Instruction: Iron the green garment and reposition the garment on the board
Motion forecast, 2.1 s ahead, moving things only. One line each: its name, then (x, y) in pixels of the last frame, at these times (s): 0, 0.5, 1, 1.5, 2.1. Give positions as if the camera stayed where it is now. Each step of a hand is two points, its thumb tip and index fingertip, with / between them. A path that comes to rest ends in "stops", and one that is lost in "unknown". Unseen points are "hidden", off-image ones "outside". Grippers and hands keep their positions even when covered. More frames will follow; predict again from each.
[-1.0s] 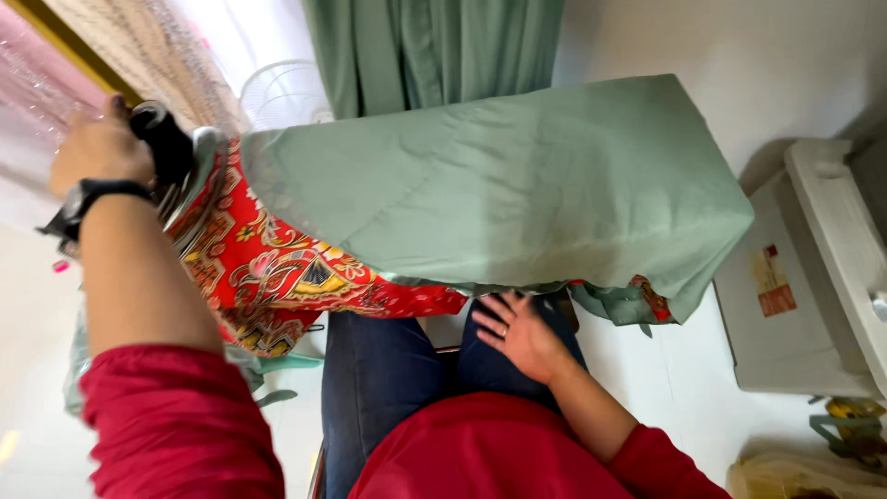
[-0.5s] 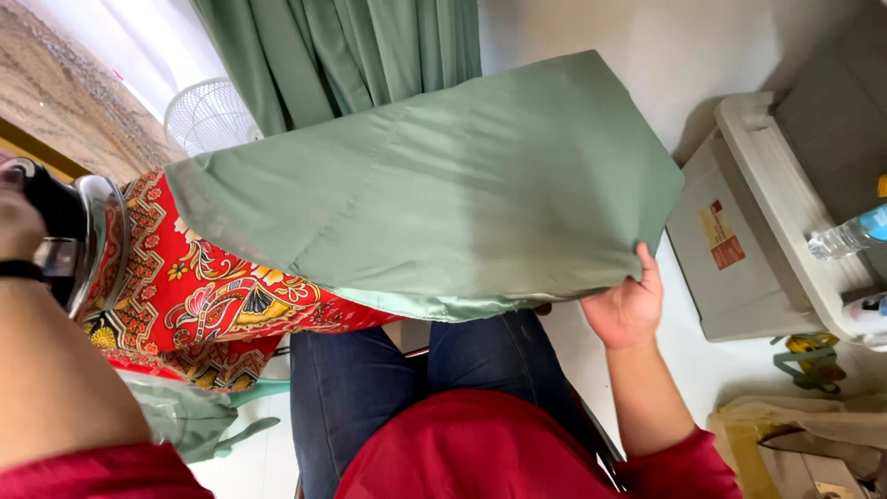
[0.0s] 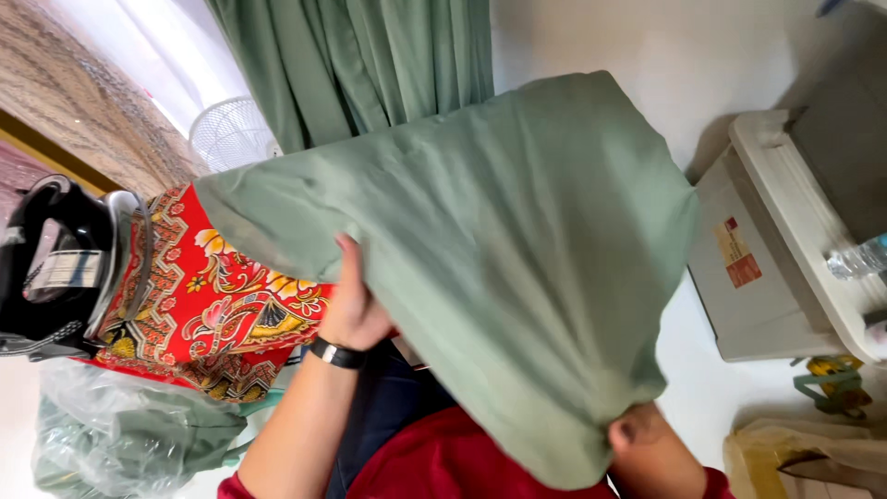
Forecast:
green garment: (485, 249) (422, 149) (437, 181) (445, 212) (457, 207)
black clothes iron: (67, 270) (67, 270) (67, 270) (67, 270) (83, 251)
left hand: (342, 231)/(417, 235) (163, 55)/(179, 53) (114, 90)/(87, 94) (109, 154)/(77, 119) (86, 202)/(24, 214)
right hand: (655, 306)/(618, 275) (706, 177)/(676, 155) (567, 243)/(542, 229) (499, 375)/(479, 366) (398, 290)/(390, 278)

